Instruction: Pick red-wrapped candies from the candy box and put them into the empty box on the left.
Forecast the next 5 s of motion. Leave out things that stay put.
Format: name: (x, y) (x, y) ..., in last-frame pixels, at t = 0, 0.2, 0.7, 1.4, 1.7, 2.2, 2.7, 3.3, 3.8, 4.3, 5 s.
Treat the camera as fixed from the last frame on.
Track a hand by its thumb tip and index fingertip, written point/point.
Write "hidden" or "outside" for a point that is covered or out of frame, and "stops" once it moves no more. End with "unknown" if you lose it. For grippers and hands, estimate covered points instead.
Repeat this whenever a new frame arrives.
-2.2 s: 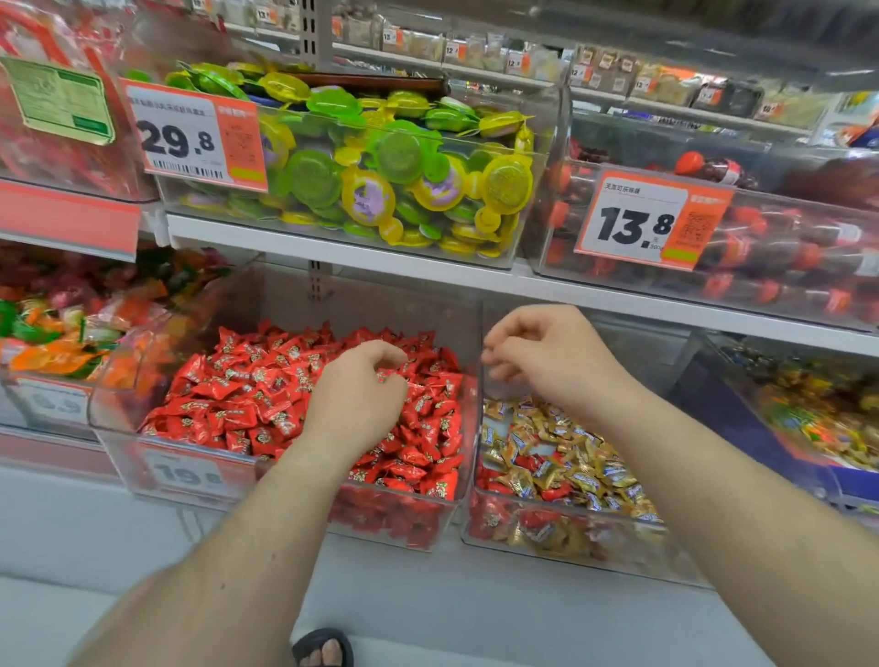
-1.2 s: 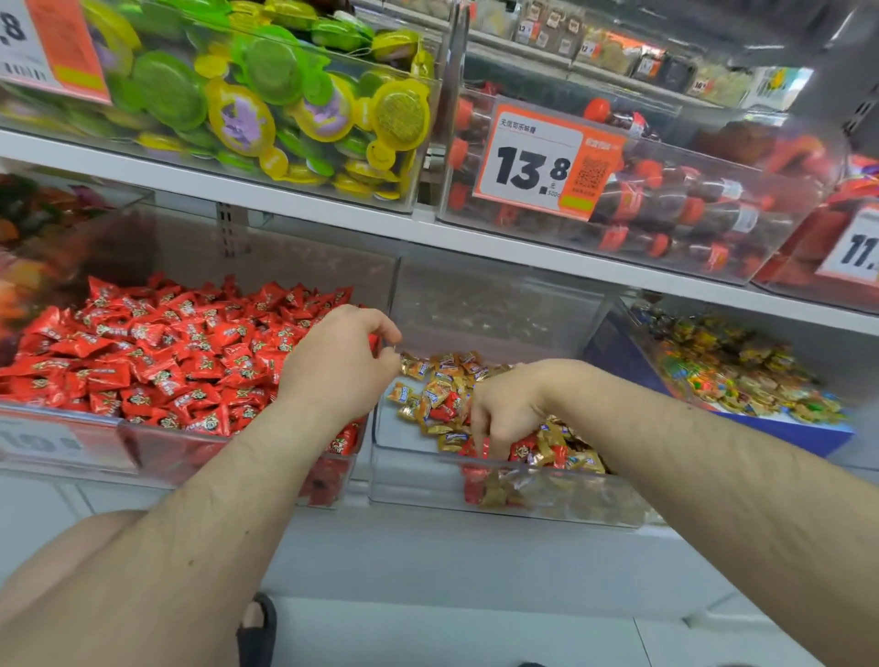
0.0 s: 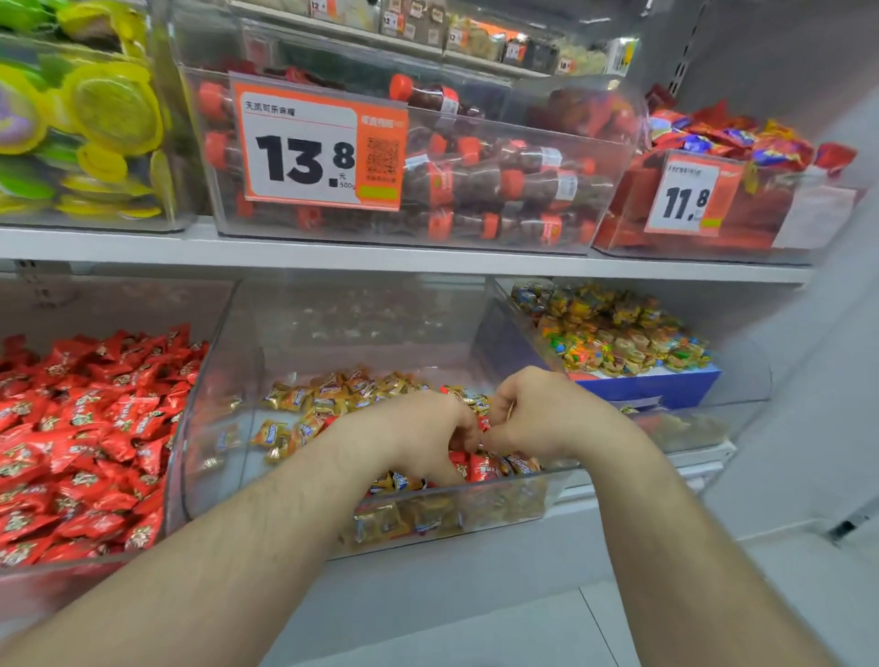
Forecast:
handful of red-wrapped candies: hidden (453, 459) (380, 402) (374, 355) (379, 379) (412, 430) (368, 378) (394, 382) (401, 366) (47, 358) hidden
handful of red-wrapped candies: hidden hidden hidden hidden hidden hidden (487, 399) (459, 398) (476, 358) (308, 386) hidden
left hand: (461, 476)/(471, 452) (446, 470)/(458, 450) (409, 382)/(403, 375) (380, 343)/(393, 347) (402, 342)/(403, 350) (417, 444)/(396, 445) (374, 352)/(386, 376) (418, 396)/(407, 391) (422, 368)/(405, 383) (61, 307)/(96, 320) (78, 364)/(73, 328)
right hand: (473, 442)/(497, 438) (458, 450)/(480, 445) (449, 477)/(472, 468) (454, 398)/(437, 391) (450, 405)/(433, 399) (497, 412)/(494, 414) (487, 401)/(484, 405) (462, 412)/(463, 415) (462, 331)/(455, 340) (284, 354)/(264, 380) (53, 304)/(121, 322)

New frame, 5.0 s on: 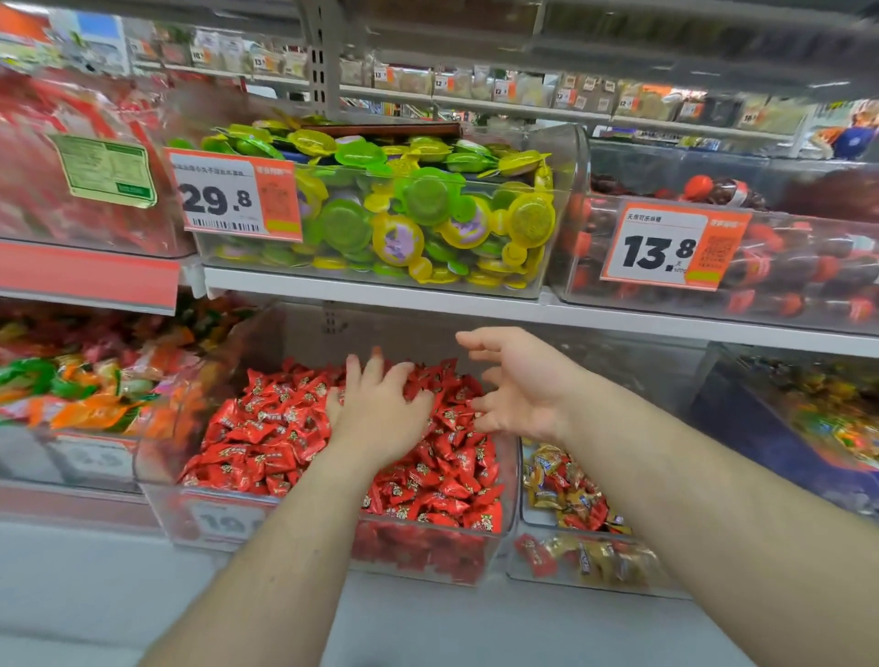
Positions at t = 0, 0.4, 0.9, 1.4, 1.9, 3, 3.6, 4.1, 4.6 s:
handful of red-wrapped candies: hidden hidden hidden hidden (723, 461) hidden (712, 421) (709, 449) (656, 421)
left hand: (426, 384)/(411, 356) (438, 448)/(437, 424) (501, 402)/(502, 382) (598, 450)/(622, 453) (575, 501)/(591, 494) (542, 471)/(541, 469) (551, 505)/(534, 489) (552, 432)/(556, 439) (534, 455)/(537, 446)
right hand: (453, 343)/(457, 357) (550, 361)/(538, 372) (619, 427)/(611, 437) (640, 480)/(630, 471) (734, 447)/(702, 430) (635, 483)/(628, 490) (706, 413)/(682, 387) (685, 386)/(687, 409) (627, 429)/(626, 431)

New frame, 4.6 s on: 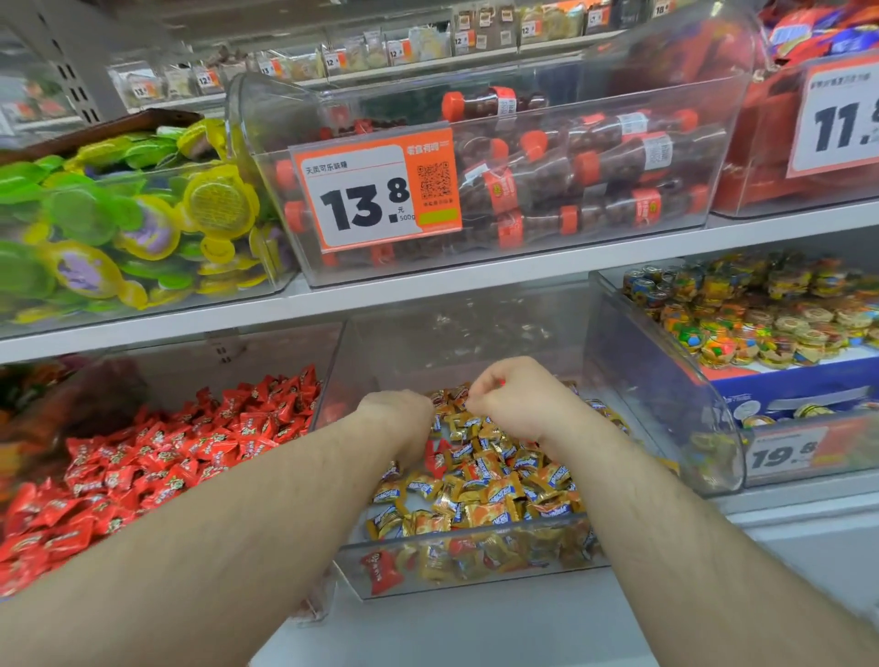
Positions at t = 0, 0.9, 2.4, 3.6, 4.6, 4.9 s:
handful of red-wrapped candies: (497, 384) (431, 424) hidden hidden hidden hidden
left hand: (404, 447)/(413, 434) (231, 409)/(252, 398) (294, 430)/(306, 412) (342, 430)/(361, 425) (429, 504)/(443, 481) (400, 444)/(409, 444)
right hand: (468, 400)/(467, 403) (396, 397)/(410, 417) (356, 572)/(382, 542) (389, 491)/(413, 469) (478, 481)/(454, 491) (444, 564)/(456, 525)

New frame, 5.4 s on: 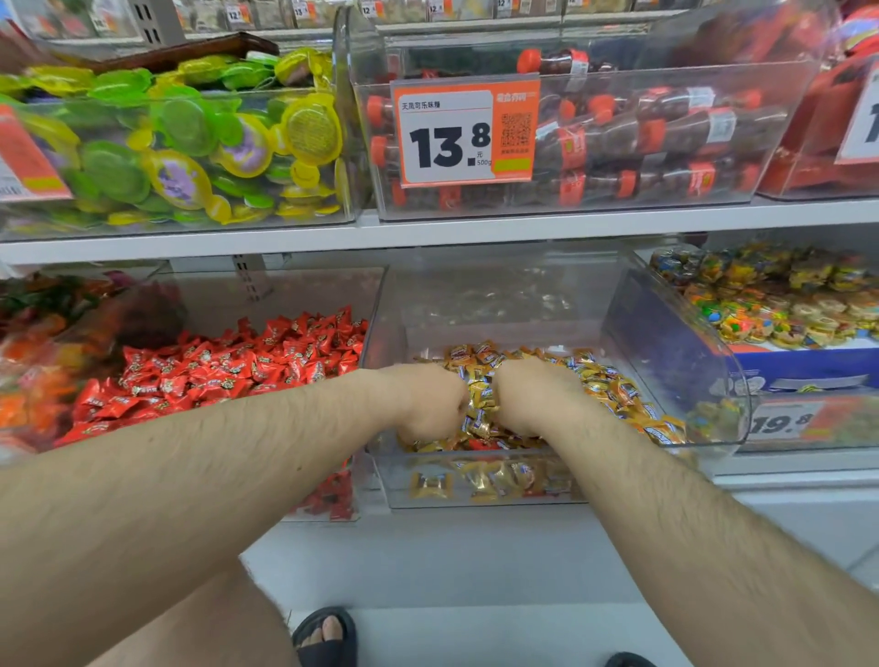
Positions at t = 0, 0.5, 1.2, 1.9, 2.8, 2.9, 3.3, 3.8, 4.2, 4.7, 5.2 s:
handful of red-wrapped candies: hidden hidden hidden (549, 361) (518, 376) (514, 378) (501, 384) (545, 366) (515, 364) (472, 362) (331, 321)
handful of red-wrapped candies: hidden hidden hidden (505, 442) (470, 414) (470, 410) (467, 394) (464, 373) (462, 357) (288, 340) (212, 354)
left hand: (441, 407)/(447, 422) (466, 450)/(464, 443) (454, 407)/(433, 418) (519, 484)/(493, 457) (469, 417)/(449, 412) (464, 419)/(444, 417) (467, 405)/(458, 417) (485, 404)/(501, 401) (474, 357)/(475, 353) (292, 298)/(289, 318) (208, 339)/(226, 317)
right hand: (511, 407)/(512, 410) (508, 421)/(513, 415) (484, 432)/(499, 425) (535, 350)/(513, 344) (531, 448)/(542, 441) (520, 466)/(532, 457) (466, 414)/(470, 411) (534, 381)/(530, 394) (474, 442)/(482, 417) (444, 330)/(446, 357) (305, 294)/(295, 322)

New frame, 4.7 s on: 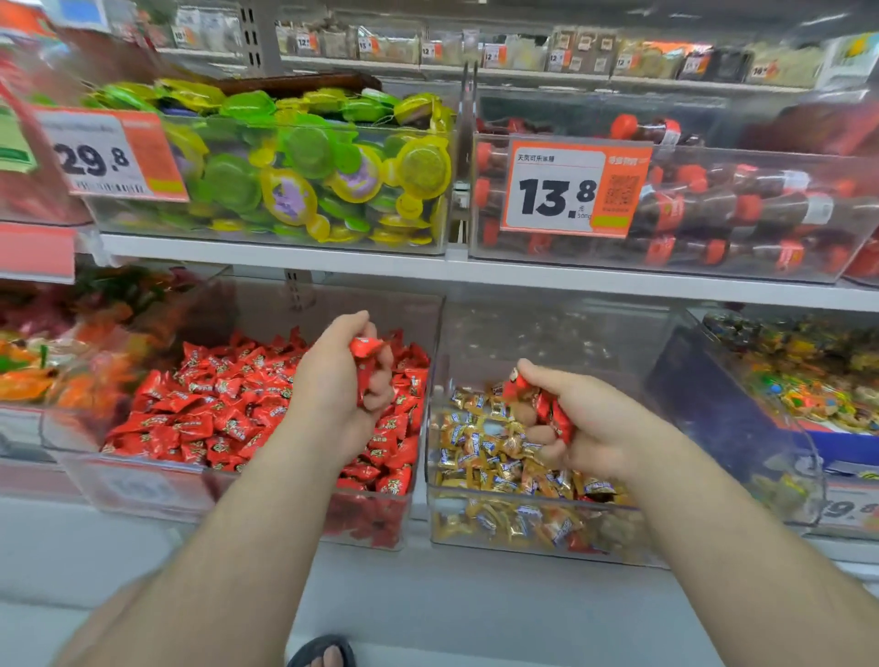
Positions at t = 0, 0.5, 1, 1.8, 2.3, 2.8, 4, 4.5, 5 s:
handful of red-wrapped candies: (538, 404) (413, 348) hidden hidden hidden hidden hidden hidden hidden
handful of red-wrapped candies: (365, 360) (278, 362) (268, 360) hidden hidden hidden hidden hidden hidden
left hand: (372, 319)/(372, 339) (277, 348)/(295, 327) (250, 318)/(269, 311) (540, 393)/(565, 390) (526, 418)/(532, 417) (519, 415)/(525, 420) (559, 444)/(566, 451) (604, 441)/(627, 450) (596, 449)/(596, 436)
right hand: (512, 369)/(512, 396) (391, 318)/(376, 344) (342, 318)/(351, 341) (589, 374)/(583, 398) (571, 429)/(609, 467) (574, 369)/(583, 375) (660, 467)/(659, 469) (705, 461)/(709, 467) (683, 437)/(666, 434)

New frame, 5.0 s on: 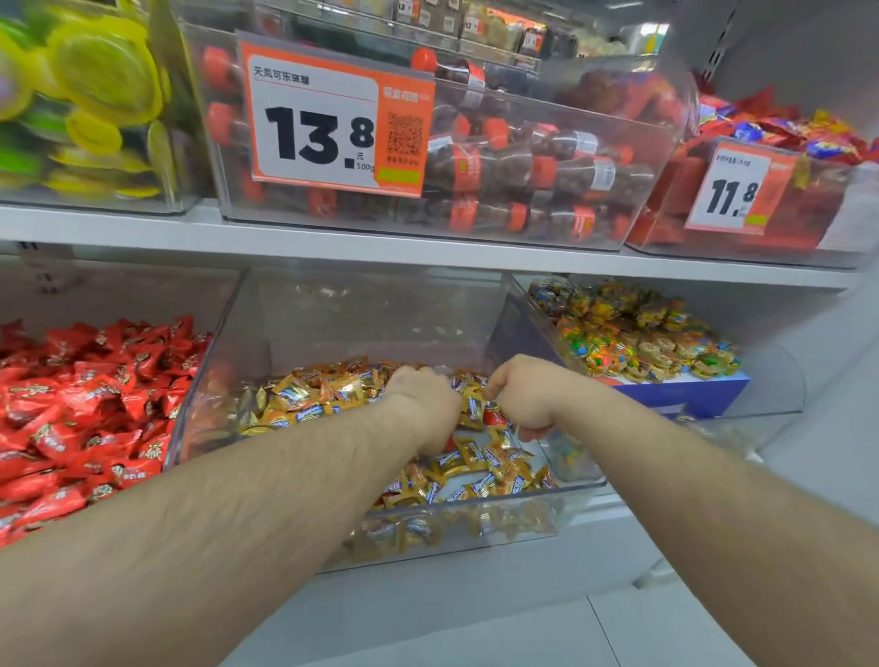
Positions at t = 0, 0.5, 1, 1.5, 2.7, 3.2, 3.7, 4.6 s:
handful of red-wrapped candies: hidden (401, 362) (409, 403) (415, 436) hidden hidden (379, 483) (32, 378)
handful of red-wrapped candies: hidden hidden (500, 393) (498, 359) hidden hidden (458, 404) (316, 413)
left hand: (431, 431)/(433, 415) (394, 366)/(404, 368) (396, 427)/(399, 442) (418, 442)/(425, 431) (333, 438)/(350, 444) (360, 491)/(357, 489) (367, 482)/(366, 465) (60, 344)/(84, 318)
right hand: (507, 408)/(495, 405) (484, 450)/(492, 446) (488, 371)/(498, 374) (499, 347)/(481, 350) (433, 447)/(447, 447) (425, 483)/(435, 473) (435, 398)/(440, 394) (276, 352)/(255, 398)

